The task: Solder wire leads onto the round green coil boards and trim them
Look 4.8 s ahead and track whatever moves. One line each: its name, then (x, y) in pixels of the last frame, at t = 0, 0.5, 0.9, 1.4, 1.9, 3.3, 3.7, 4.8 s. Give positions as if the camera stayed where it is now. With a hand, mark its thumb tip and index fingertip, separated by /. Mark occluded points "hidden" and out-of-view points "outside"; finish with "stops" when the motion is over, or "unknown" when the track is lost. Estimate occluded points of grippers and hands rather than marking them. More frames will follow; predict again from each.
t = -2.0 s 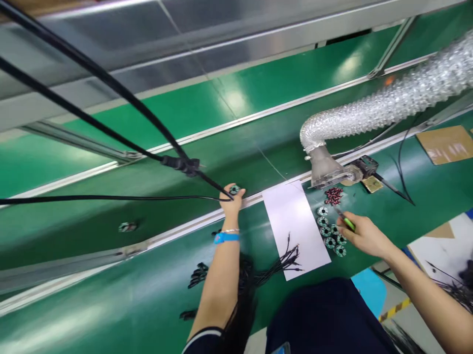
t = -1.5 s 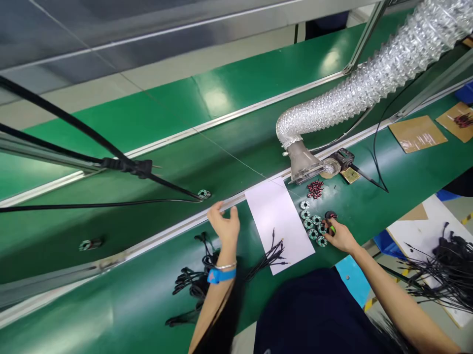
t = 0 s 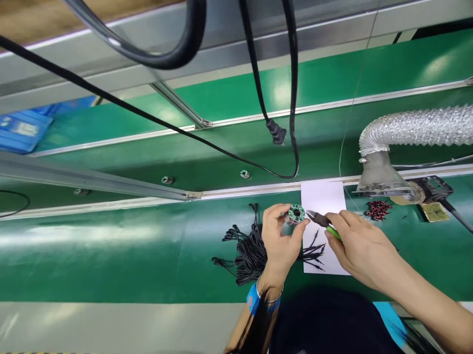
green-handled cutters: (324, 223) (320, 222) (319, 221) (304, 190) (302, 185) (304, 187) (311, 184) (399, 280)
round green coil board: (296, 213) (298, 215) (297, 213) (291, 185) (287, 180) (293, 179) (287, 172) (239, 168)
left hand: (304, 220)/(289, 208) (299, 218)/(294, 212) (298, 217)/(293, 212) (294, 191)/(287, 183) (291, 185)/(285, 178) (294, 186)/(289, 180) (288, 176)/(281, 171) (317, 213)/(316, 203)
right hand: (331, 232)/(327, 220) (329, 230)/(325, 220) (327, 230)/(323, 221) (310, 196)/(311, 193) (305, 190)/(307, 185) (306, 193)/(309, 191) (310, 191)/(314, 191) (375, 280)/(385, 276)

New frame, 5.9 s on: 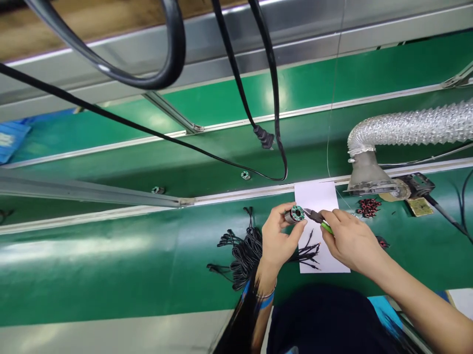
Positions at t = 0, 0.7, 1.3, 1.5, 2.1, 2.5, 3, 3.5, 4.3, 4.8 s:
green-handled cutters: (319, 219) (322, 226) (313, 213) (305, 195) (303, 174) (314, 184) (315, 183) (314, 185) (309, 198) (314, 207)
round green coil board: (296, 213) (300, 220) (293, 209) (289, 193) (283, 181) (291, 212) (289, 220) (287, 221) (294, 233) (291, 226)
left hand: (303, 224)/(292, 207) (307, 231)/(297, 214) (300, 216)/(290, 201) (296, 196)/(287, 187) (290, 182)/(283, 176) (287, 216)/(294, 203) (272, 237)/(299, 225) (269, 236)/(299, 229) (292, 274)/(303, 242) (285, 245)/(300, 226)
right hand: (325, 227)/(321, 215) (331, 234)/(324, 223) (320, 219)/(317, 215) (311, 200)/(310, 197) (300, 179)/(305, 181) (306, 177)/(304, 175) (309, 172)/(305, 174) (307, 176)/(303, 180) (301, 188)/(297, 191) (305, 202)/(301, 202)

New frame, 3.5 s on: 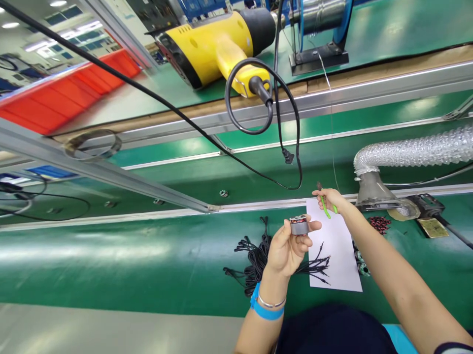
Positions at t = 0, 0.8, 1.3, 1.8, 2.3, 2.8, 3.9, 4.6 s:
green-handled cutters: (323, 199) (319, 208) (323, 217) (326, 224) (416, 290) (381, 276) (332, 237) (329, 238)
round green coil board: (299, 225) (308, 233) (310, 215) (303, 202) (279, 185) (240, 182) stops
round green coil board: (365, 268) (365, 268) (365, 268) (365, 268) (365, 268) (365, 272) (304, 229) (307, 231)
left hand: (288, 220)/(309, 218) (304, 244)/(311, 225) (299, 230)/(310, 218) (299, 219)/(299, 208) (281, 190)/(274, 184) (342, 257)/(342, 244) (309, 238)/(299, 219) (309, 241)/(301, 225)
right hand: (317, 190)/(314, 194) (311, 199)/(308, 202) (315, 211)/(311, 212) (321, 223)/(316, 224) (392, 285)/(401, 285) (362, 275)/(371, 272) (338, 244)/(335, 238) (338, 244)/(331, 235)

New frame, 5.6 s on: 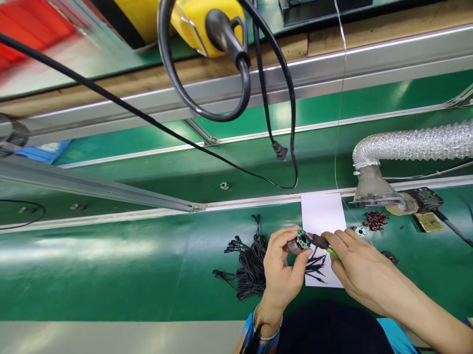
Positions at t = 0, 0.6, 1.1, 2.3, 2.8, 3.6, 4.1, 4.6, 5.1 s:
green-handled cutters: (324, 244) (315, 232) (296, 194) (316, 206) (347, 258) (387, 262) (360, 260) (348, 256) (348, 259)
round green coil board: (302, 240) (297, 224) (286, 188) (311, 213) (279, 186) (221, 186) stops
round green coil board: (368, 254) (368, 254) (368, 254) (368, 254) (368, 254) (367, 259) (328, 252) (322, 247) (315, 249)
left hand: (304, 250)/(294, 234) (300, 237)/(291, 222) (290, 196)/(284, 187) (306, 228)/(300, 210) (281, 192)/(275, 184) (352, 267)/(350, 242) (338, 267)/(335, 235) (332, 262)/(323, 236) (325, 263)/(306, 242)
right hand: (337, 256)/(324, 239) (327, 240)/(318, 235) (295, 199)/(300, 198) (305, 214)/(305, 210) (342, 264)/(341, 265) (363, 261)/(376, 259) (367, 269)/(358, 257) (359, 263)/(350, 250) (355, 268)/(347, 257)

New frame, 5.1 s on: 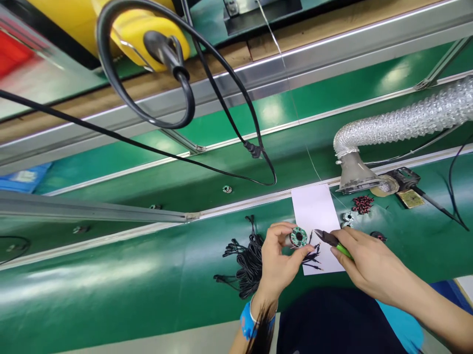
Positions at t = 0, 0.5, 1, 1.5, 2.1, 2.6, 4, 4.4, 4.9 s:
green-handled cutters: (331, 241) (326, 243) (328, 246) (327, 245) (324, 240) (292, 194) (317, 225) (316, 234) (316, 235)
round green coil board: (299, 237) (299, 236) (303, 238) (306, 239) (305, 233) (284, 196) (287, 221) (293, 229) (295, 232)
left hand: (310, 248)/(290, 231) (307, 246)/(290, 230) (300, 246)/(302, 230) (302, 244)/(306, 232) (302, 236)/(305, 228) (284, 191)/(286, 196) (294, 228)/(277, 220) (296, 235)/(281, 230) (294, 238)/(283, 235)
right hand: (337, 248)/(331, 240) (332, 250)/(327, 240) (342, 249)/(332, 240) (341, 249)/(332, 242) (336, 244)/(329, 241) (296, 198)/(300, 195) (323, 230)/(319, 226) (323, 240)/(317, 232) (322, 240)/(316, 232)

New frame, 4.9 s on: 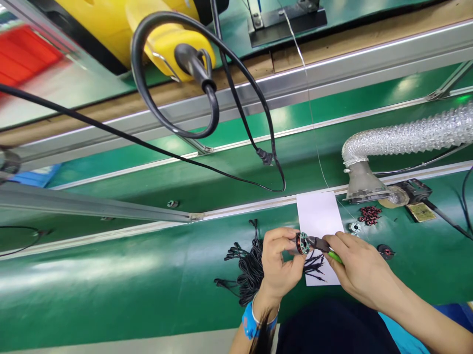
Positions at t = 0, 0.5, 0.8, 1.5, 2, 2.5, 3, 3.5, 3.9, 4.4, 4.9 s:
green-handled cutters: (324, 247) (322, 247) (333, 233) (342, 264) (365, 252) (371, 250) (334, 240) (322, 234) (311, 220) (294, 192) (310, 191)
round green coil board: (302, 243) (305, 240) (297, 230) (278, 193) (237, 181) stops
round green coil board: hidden hidden hidden (356, 247) (354, 249) (346, 249) (312, 229) (306, 224) (297, 211) (285, 191) (290, 205)
left hand: (302, 249)/(292, 247) (301, 249)/(291, 248) (304, 243)/(286, 238) (279, 201)/(272, 196) (271, 192)/(259, 186) (347, 258)/(342, 242) (319, 239)/(311, 217) (311, 233)/(306, 213) (302, 218)/(296, 203) (289, 193)/(286, 187) (286, 208)/(290, 200)
right hand: (330, 253)/(324, 244) (330, 254)/(324, 252) (328, 239)/(332, 247) (344, 271)/(338, 262) (354, 256)/(362, 251) (348, 256)/(357, 250) (340, 249)/(336, 243) (328, 241)/(327, 237) (314, 224)/(315, 223) (292, 197)/(298, 198) (303, 200)/(302, 197)

